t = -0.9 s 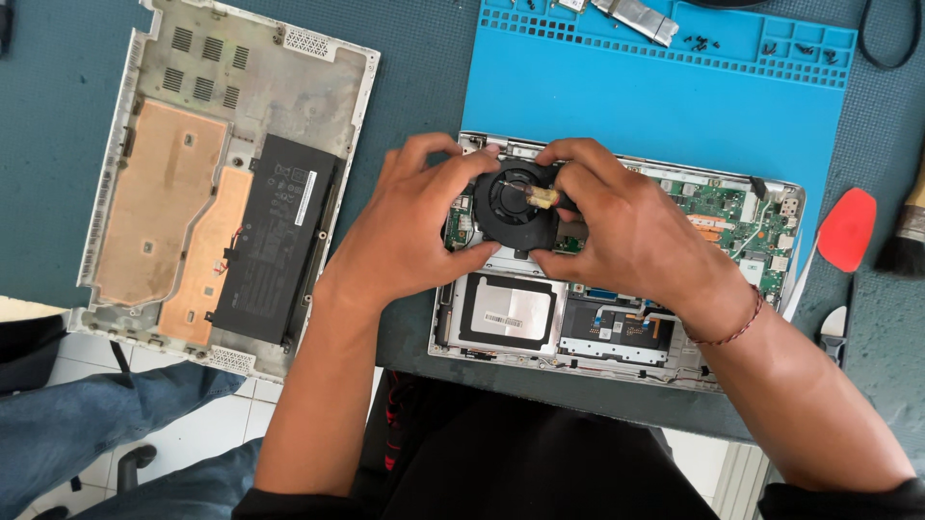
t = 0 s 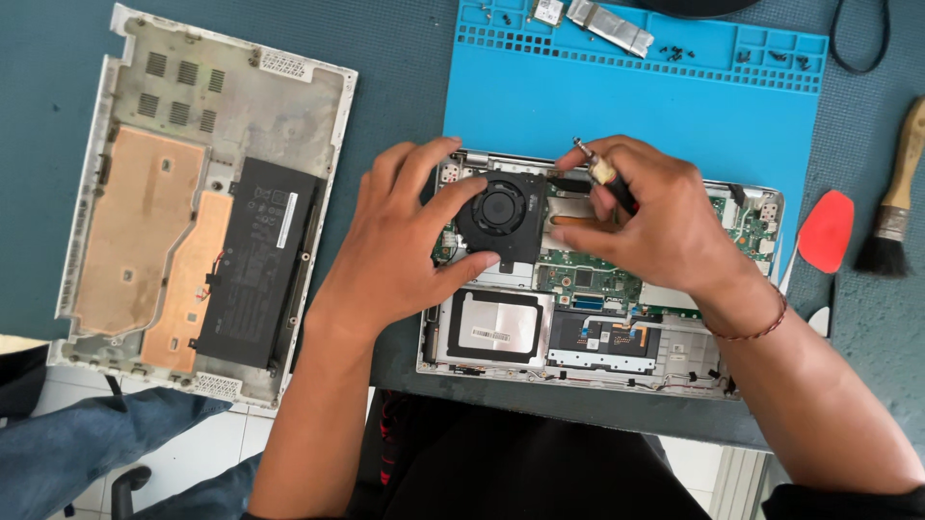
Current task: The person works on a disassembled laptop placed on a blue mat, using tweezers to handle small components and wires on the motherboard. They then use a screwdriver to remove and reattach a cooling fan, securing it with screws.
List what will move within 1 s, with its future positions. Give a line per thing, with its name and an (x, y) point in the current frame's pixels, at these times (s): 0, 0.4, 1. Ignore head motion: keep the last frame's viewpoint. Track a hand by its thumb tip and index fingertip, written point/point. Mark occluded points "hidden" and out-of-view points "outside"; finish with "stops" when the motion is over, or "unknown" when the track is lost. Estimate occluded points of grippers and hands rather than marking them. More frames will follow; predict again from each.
black and yellow screwdriver: (606, 175) (586, 125) (767, 209)
left hand: (495, 255)/(482, 185) (491, 241)/(472, 163) (466, 284)/(436, 218)
right hand: (555, 231)/(565, 176) (539, 193)/(603, 176) (693, 231)/(749, 253)

